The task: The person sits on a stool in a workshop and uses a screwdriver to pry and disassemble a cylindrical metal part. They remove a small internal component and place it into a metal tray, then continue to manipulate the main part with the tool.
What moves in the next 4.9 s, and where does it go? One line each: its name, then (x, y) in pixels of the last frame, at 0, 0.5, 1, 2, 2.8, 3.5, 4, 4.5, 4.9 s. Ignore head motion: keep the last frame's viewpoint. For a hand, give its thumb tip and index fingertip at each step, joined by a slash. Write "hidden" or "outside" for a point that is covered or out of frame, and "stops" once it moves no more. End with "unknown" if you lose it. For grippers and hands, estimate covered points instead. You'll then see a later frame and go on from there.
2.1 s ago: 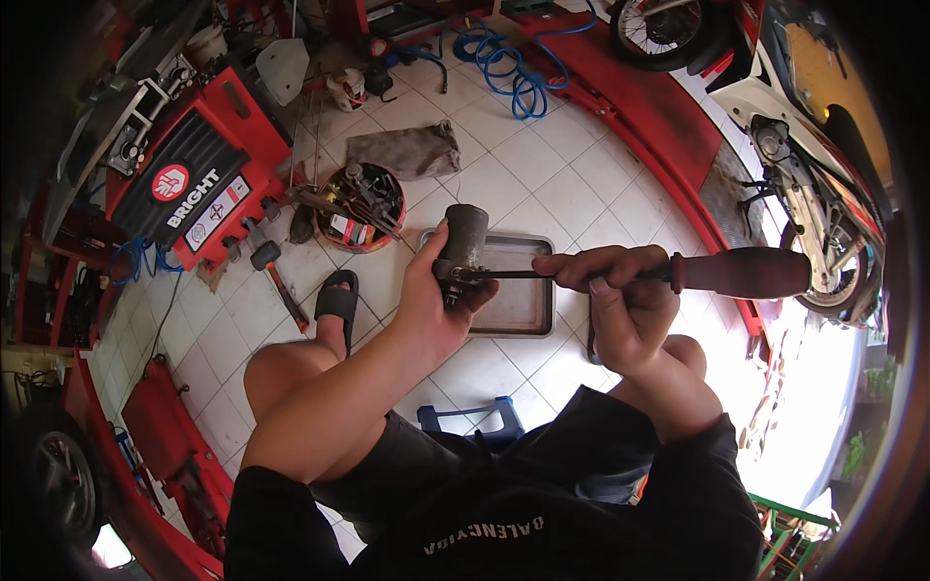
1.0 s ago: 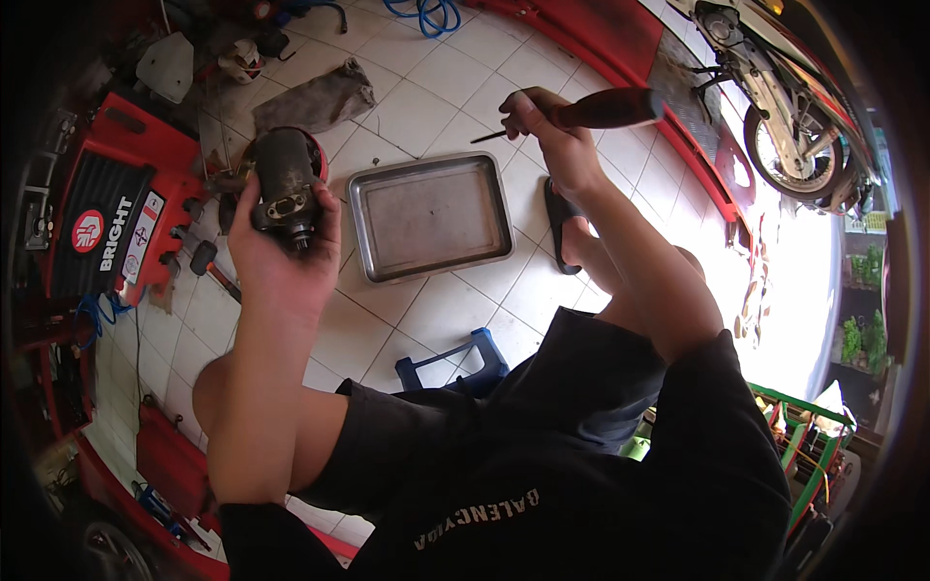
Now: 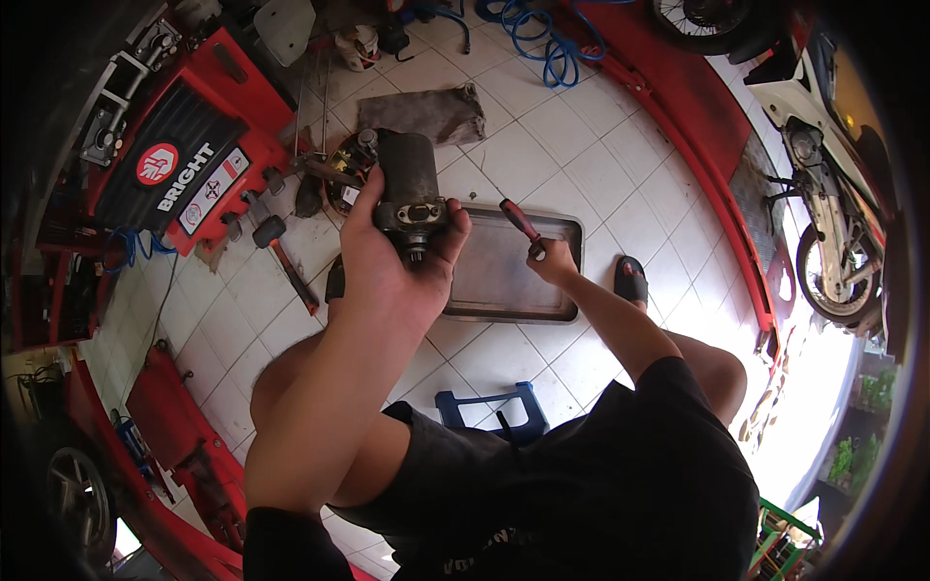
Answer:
dark cylindrical metal motor: (410, 189) (512, 255) (531, 257) (550, 252) (544, 244) (560, 222) (545, 222) (556, 211) (556, 199)
long screwdriver with red and black handle: (529, 234) (644, 306) (563, 354) (569, 361) (573, 344) (580, 344) (588, 316) (582, 319) (568, 329)
left hand: (370, 168)/(415, 172) (492, 219)/(516, 226) (510, 239)/(536, 262) (556, 242)/(562, 261) (543, 227)/(558, 253) (552, 209)/(560, 226) (543, 211)/(548, 224) (546, 199)/(549, 207) (541, 182)/(560, 194)
right hand: (530, 257)/(530, 251) (568, 322)/(572, 300) (551, 329)/(556, 316) (568, 315)/(571, 311) (567, 302)/(571, 299) (573, 297)/(583, 279) (570, 278)/(576, 269) (575, 270)/(582, 258) (568, 316)/(577, 241)

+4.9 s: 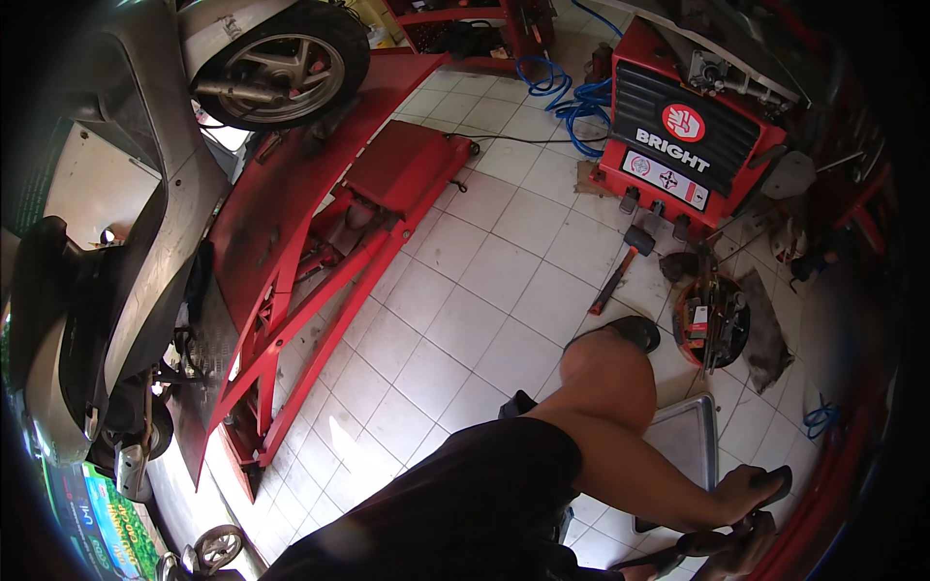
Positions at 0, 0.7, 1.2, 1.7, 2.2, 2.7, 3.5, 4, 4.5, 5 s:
dark cylindrical metal motor: (769, 488) (782, 449) (771, 431) (781, 464) (784, 466) (772, 445) (769, 454) (770, 452) (768, 457) (757, 472)
long screwdriver with red and black handle: (716, 540) (748, 509) (774, 526) (749, 503) (747, 518) hidden outside outside outside outside
left hand: (782, 477)/(767, 488) (794, 419)/(790, 450) (782, 405)/(778, 429) (792, 435)/(784, 464) (791, 443)/(778, 477) (780, 416)/(778, 445) (783, 428)/(777, 443) (783, 430)/(778, 441) (781, 438)/(774, 443) (774, 454)/(760, 464)
right hand: (737, 537)/(761, 516) (754, 485)/(788, 479) (765, 485)/(787, 478) (750, 493)/(771, 488) (749, 499)/(770, 496) unknown

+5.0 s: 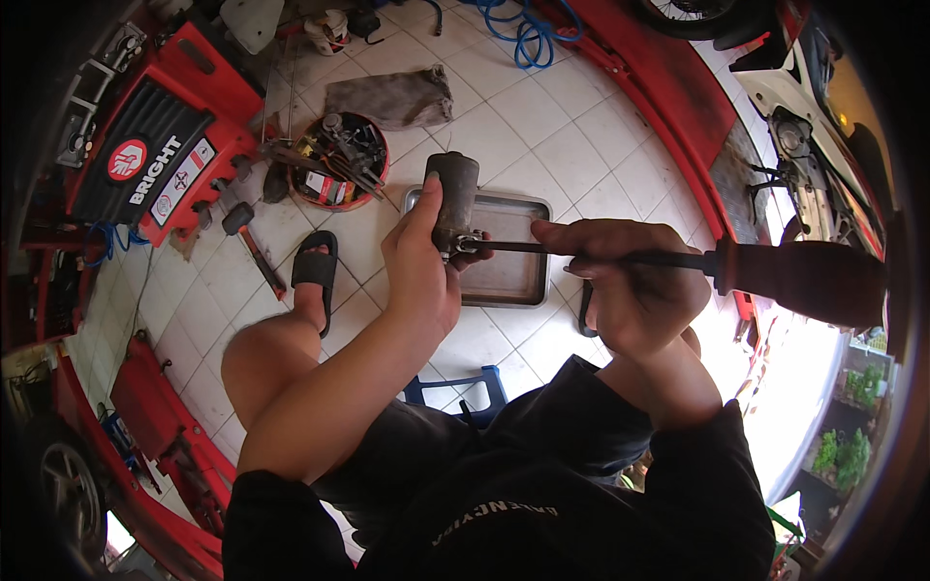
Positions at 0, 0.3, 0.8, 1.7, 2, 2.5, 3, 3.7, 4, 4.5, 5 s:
dark cylindrical metal motor: (453, 203) (463, 216) (469, 221) (480, 228) (488, 237) (448, 210) (409, 177) (438, 207) (418, 211) (474, 255) (505, 256)
long screwdriver with red and black handle: (680, 260) (677, 239) (676, 249) (679, 257) (683, 266) (633, 320) (593, 349) (589, 388) (577, 358) (644, 320) (583, 312)
left hand: (427, 177)/(453, 190) (438, 189)/(462, 201) (445, 193)/(469, 204) (457, 198)/(480, 206) (470, 205)/(492, 215) (428, 188)/(445, 199) (400, 167)/(410, 162) (439, 204)/(443, 185) (460, 231)/(409, 161) (503, 281)/(467, 207) (518, 277)/(491, 233)
right hand: (582, 259)/(586, 237) (571, 225)/(581, 186) (561, 242)/(564, 179) (555, 279)/(560, 182) (551, 313)/(559, 164) (730, 416)/(785, 348) (660, 413)/(647, 379) (623, 450)/(638, 408) (629, 433)/(624, 400) (625, 415)/(633, 379) (578, 389)/(585, 370)

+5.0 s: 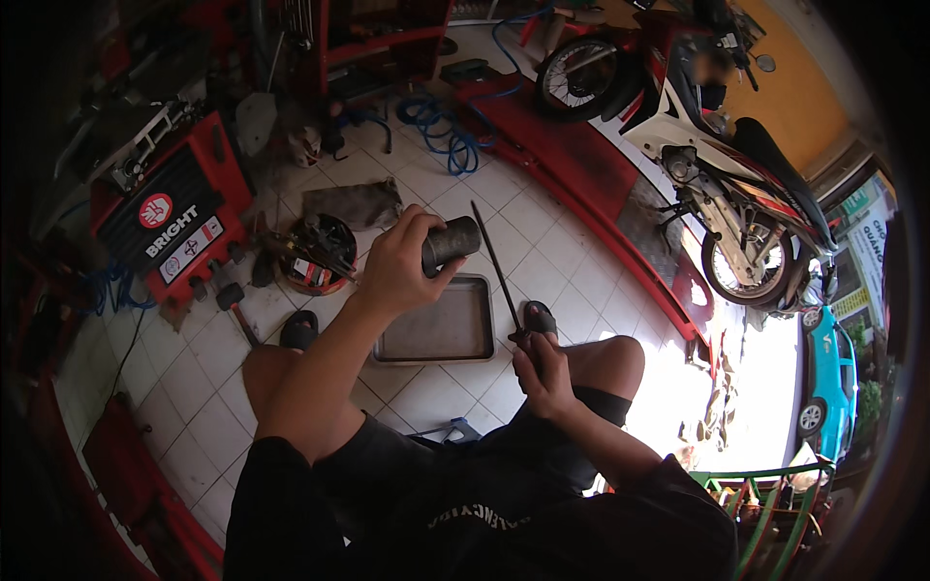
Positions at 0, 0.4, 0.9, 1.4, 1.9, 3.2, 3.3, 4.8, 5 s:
dark cylindrical metal motor: (449, 243) (441, 272) (389, 345) hidden hidden hidden hidden hidden hidden
long screwdriver with red and black handle: (509, 298) (537, 224) hidden hidden hidden hidden hidden hidden hidden
left hand: (458, 257)/(441, 227) (443, 287)/(439, 261) (392, 353)/(387, 332) (442, 333)/(438, 318) (443, 333)/(440, 316) (450, 330)/(448, 307) (450, 330)/(448, 306) (395, 362)/(402, 323) (408, 372)/(414, 332)
right hand: (520, 353)/(523, 342) (547, 251)/(543, 256) (510, 292)/(505, 287) (547, 287)/(544, 286) (543, 280)/(542, 284) (544, 283)/(541, 284) (544, 283)/(541, 284) (490, 322)/(489, 320) (486, 326)/(481, 320)

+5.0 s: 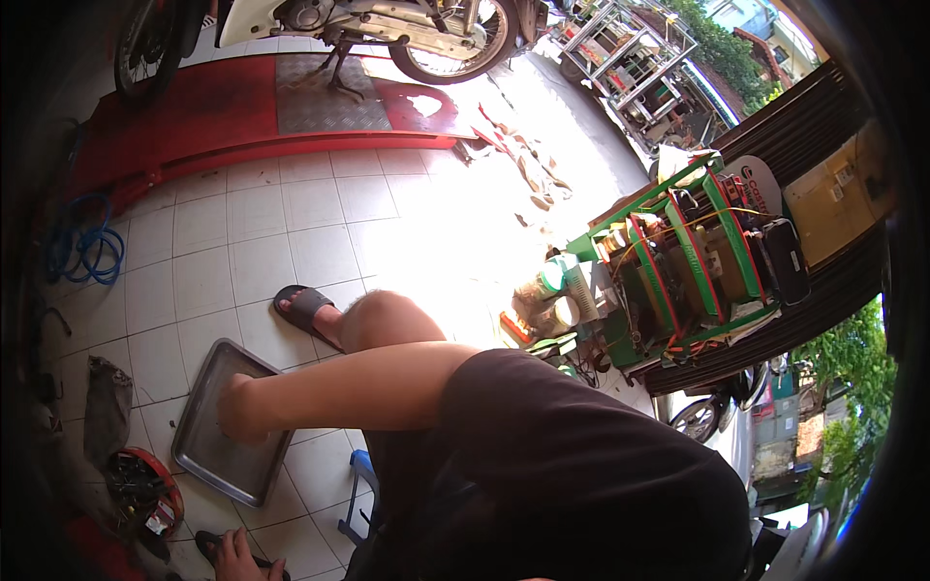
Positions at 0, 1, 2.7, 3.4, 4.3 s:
left hand: (282, 564)/(239, 531) (297, 552)/(262, 511) (299, 555)/(262, 518) unknown
right hand: (260, 437)/(251, 430) (255, 435)/(246, 427) (261, 449)/(252, 438) (258, 448)/(249, 438) (280, 428)/(280, 418)

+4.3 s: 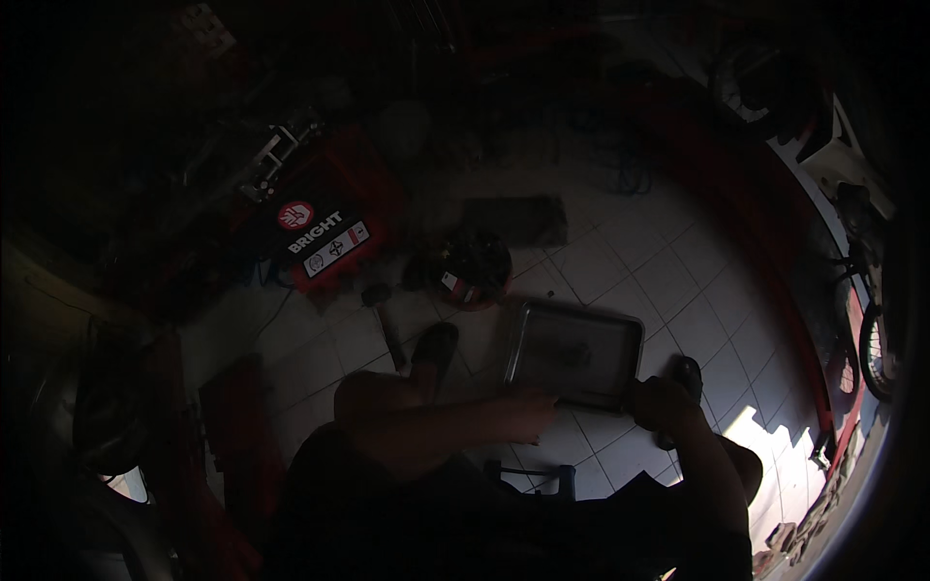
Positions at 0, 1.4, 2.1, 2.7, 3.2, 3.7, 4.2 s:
right hand: (633, 412)/(637, 408) (623, 402)/(630, 398) (620, 399)/(632, 397) stops

